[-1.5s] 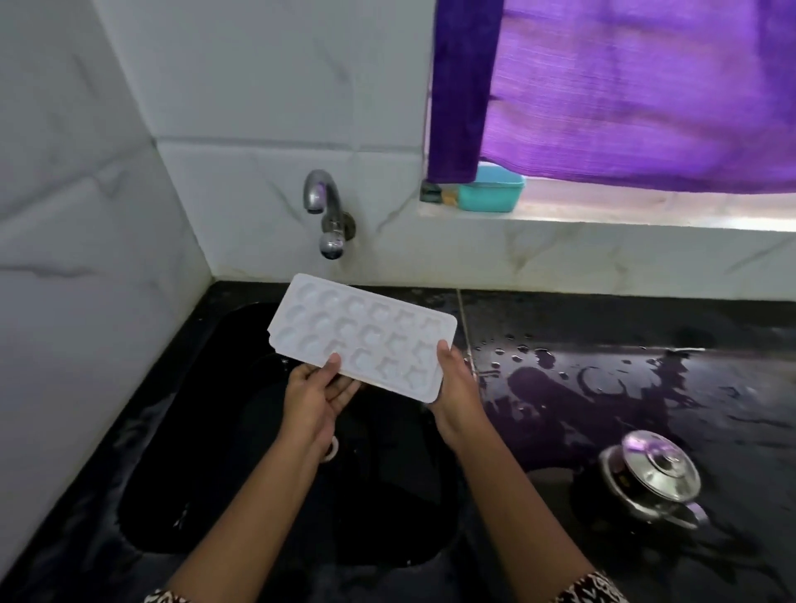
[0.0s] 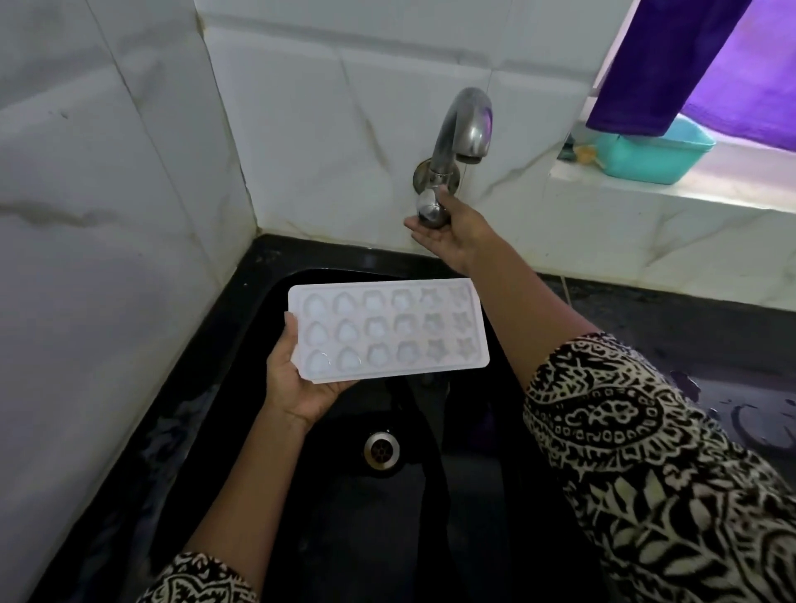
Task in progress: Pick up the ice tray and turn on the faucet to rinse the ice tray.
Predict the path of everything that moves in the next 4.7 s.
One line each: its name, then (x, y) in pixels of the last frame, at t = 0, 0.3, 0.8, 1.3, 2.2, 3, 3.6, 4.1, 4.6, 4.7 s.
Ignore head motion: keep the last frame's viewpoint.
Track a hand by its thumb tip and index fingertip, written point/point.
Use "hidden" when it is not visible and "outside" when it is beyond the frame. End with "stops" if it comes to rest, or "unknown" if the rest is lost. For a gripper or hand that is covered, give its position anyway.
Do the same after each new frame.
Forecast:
white plastic ice tray: (388, 329) (377, 330) (373, 332) (362, 332) (354, 335) (356, 337) (358, 340) (364, 343) stops
left hand: (293, 310)/(347, 304) (291, 313)/(336, 306) (289, 315)/(334, 305) (283, 313)/(323, 303) (275, 315)/(314, 307) (284, 318)/(318, 313) (278, 318)/(322, 317) (297, 325)/(330, 318) (275, 313)/(337, 316) (276, 313)/(337, 314)
right hand: (436, 189)/(428, 203) (432, 190)/(426, 205) (428, 189)/(430, 205) (478, 290)/(477, 281) (445, 180)/(425, 201) (403, 318)/(421, 299) (402, 305)/(415, 289) (421, 301)/(426, 297) (412, 298)/(419, 289) (422, 297)/(422, 291)

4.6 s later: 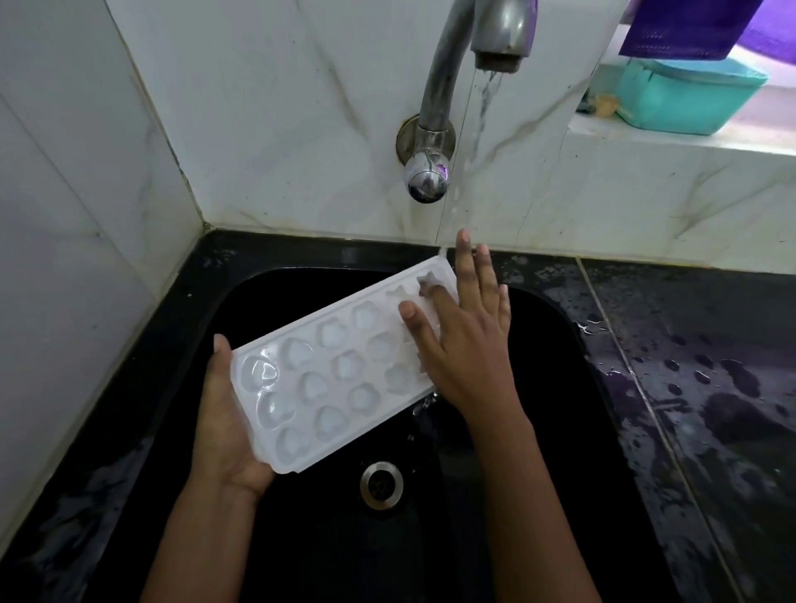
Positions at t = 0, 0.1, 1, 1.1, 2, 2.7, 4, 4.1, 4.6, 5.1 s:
white plastic ice tray: (352, 363) (349, 366) (354, 371) (366, 372) (342, 363) (352, 364) (353, 355) (348, 355) (361, 356) (333, 345)
left hand: (221, 334)/(310, 330) (222, 333)/(308, 327) (231, 334)/(319, 332) (244, 333)/(329, 335) (220, 337)/(299, 327) (227, 339)/(308, 333) (221, 333)/(312, 323) (212, 333)/(306, 328) (230, 333)/(318, 326) (198, 335)/(290, 322)
right hand: (410, 299)/(416, 285) (424, 296)/(421, 288) (426, 302)/(423, 289) (433, 305)/(433, 286) (415, 323)/(415, 306) (418, 321)/(424, 303) (414, 321)/(423, 289) (418, 316)/(419, 290) (420, 319)/(430, 292) (421, 322)/(426, 309)

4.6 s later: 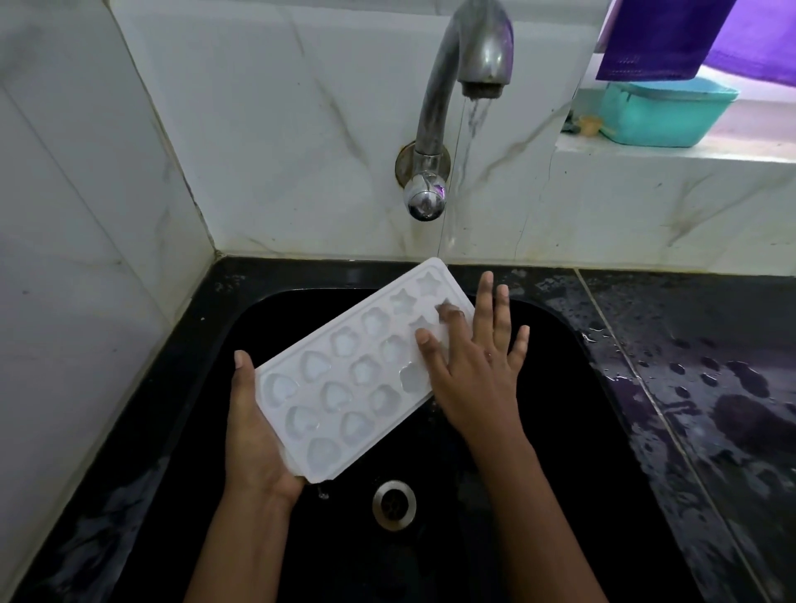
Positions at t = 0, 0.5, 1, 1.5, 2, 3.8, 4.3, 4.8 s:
white plastic ice tray: (369, 368) (342, 358) (343, 360) (356, 362) (345, 361) (377, 367) (401, 370) (413, 371)
left hand: (245, 349)/(327, 341) (214, 352)/(301, 338) (216, 357)/(305, 339) (227, 352)/(318, 343) (216, 355)/(303, 344) (257, 351)/(340, 345) (288, 354)/(373, 347) (304, 357)/(381, 349)
right hand: (425, 329)/(433, 305) (427, 333)/(431, 321) (412, 335)/(422, 315) (426, 329)/(438, 313) (424, 331)/(429, 311) (485, 299)/(473, 308) (409, 329)/(420, 298) (410, 330)/(424, 295)

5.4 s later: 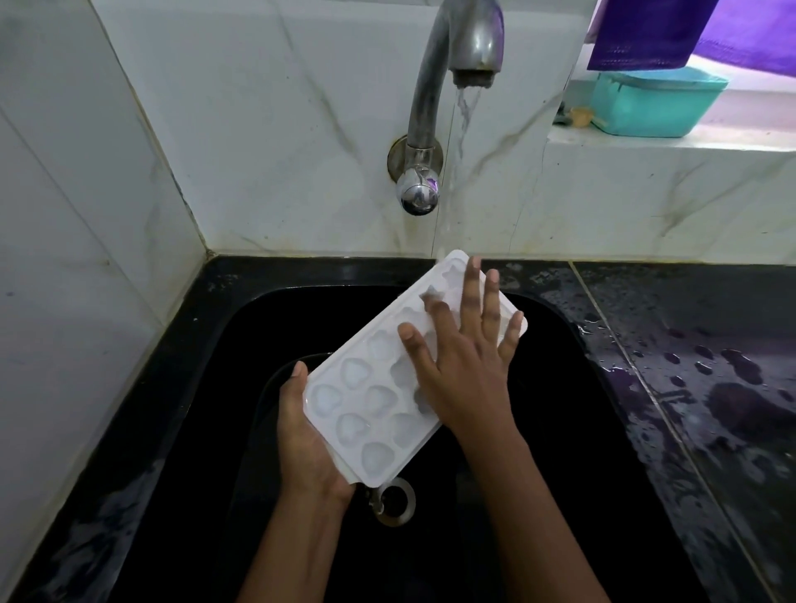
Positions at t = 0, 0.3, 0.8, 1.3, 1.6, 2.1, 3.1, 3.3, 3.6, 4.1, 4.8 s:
white plastic ice tray: (413, 367) (412, 367) (417, 375) (401, 373) (398, 372) (383, 358) (379, 355) (393, 358) (400, 358) (387, 357) (387, 354)
left hand: (304, 362)/(370, 353) (302, 360)/(368, 350) (311, 364)/(374, 354) (298, 363)/(363, 351) (299, 364)/(357, 359) (282, 360)/(339, 351) (287, 369)/(346, 350) (299, 368)/(359, 345) (300, 368)/(358, 348) (295, 370)/(346, 354) (291, 369)/(342, 347)
right hand: (407, 322)/(420, 290) (411, 322)/(421, 289) (423, 316)/(430, 300) (416, 321)/(416, 295) (412, 320)/(412, 296) (457, 296)/(454, 287) (394, 327)/(404, 297) (408, 324)/(417, 299) (411, 324)/(424, 302) (409, 324)/(411, 301) (407, 327)/(412, 296)

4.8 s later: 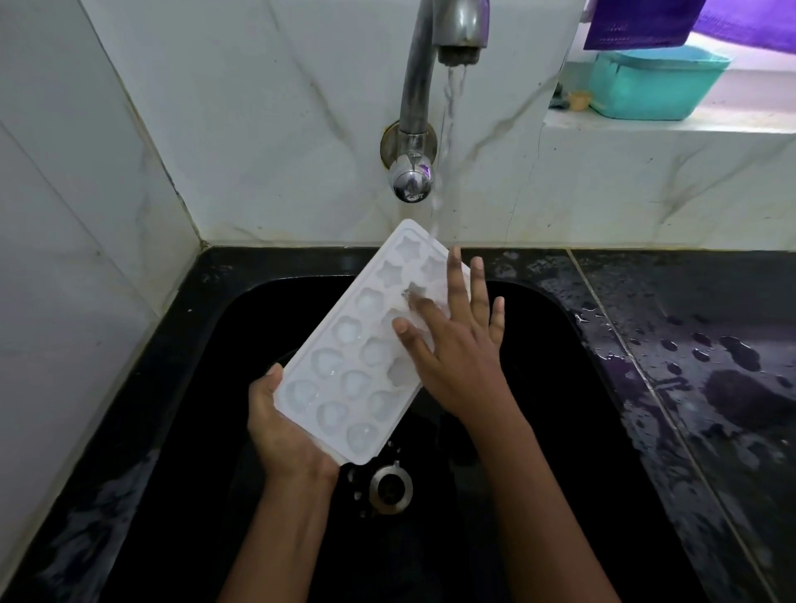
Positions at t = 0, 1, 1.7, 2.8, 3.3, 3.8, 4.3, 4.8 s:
left hand: (283, 358)/(335, 336) (279, 356)/(333, 337) (244, 356)/(327, 326) (291, 365)/(312, 374) (284, 368)/(307, 372) (293, 368)/(302, 375) (292, 368)/(319, 375) (286, 366)/(301, 382)
right hand: (400, 315)/(406, 285) (424, 294)/(428, 306) (415, 317)/(423, 301) (403, 314)/(418, 298) (404, 316)/(415, 301) (394, 323)/(409, 296) (419, 314)/(426, 304) (393, 325)/(407, 296)

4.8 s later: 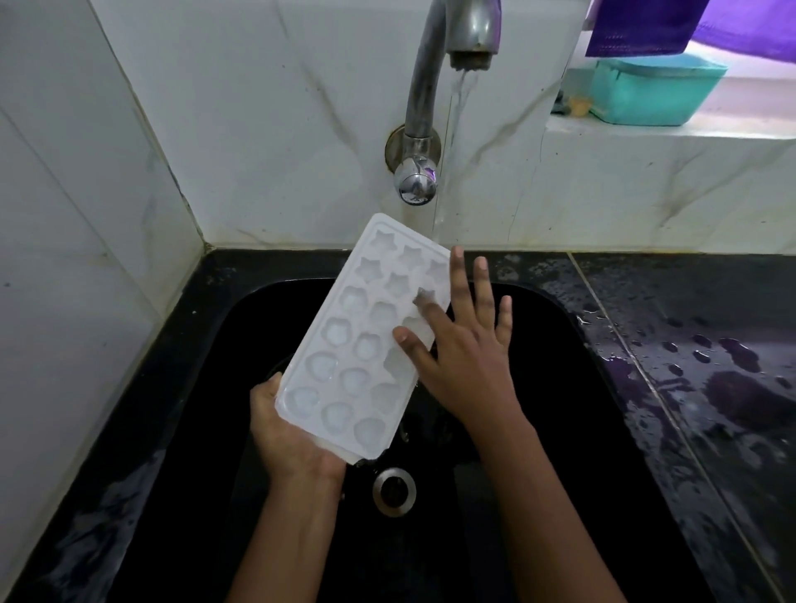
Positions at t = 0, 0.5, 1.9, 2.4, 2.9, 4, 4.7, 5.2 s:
white plastic ice tray: (371, 339) (395, 347) (432, 347) (420, 344) (431, 348) (426, 347) (412, 335) (404, 326)
left hand: (292, 367)/(309, 382) (295, 353)/(356, 343) (343, 350)/(360, 331) (323, 344)/(345, 329) (326, 346)/(353, 332) (322, 342)/(347, 325) (315, 340)/(338, 325) (320, 342)/(333, 326)
right hand: (399, 325)/(412, 297) (436, 315)/(470, 278) (414, 332)/(427, 301) (398, 329)/(411, 300) (413, 315)/(424, 301) (421, 310)/(422, 305) (411, 311)/(410, 300) (414, 318)/(422, 314)

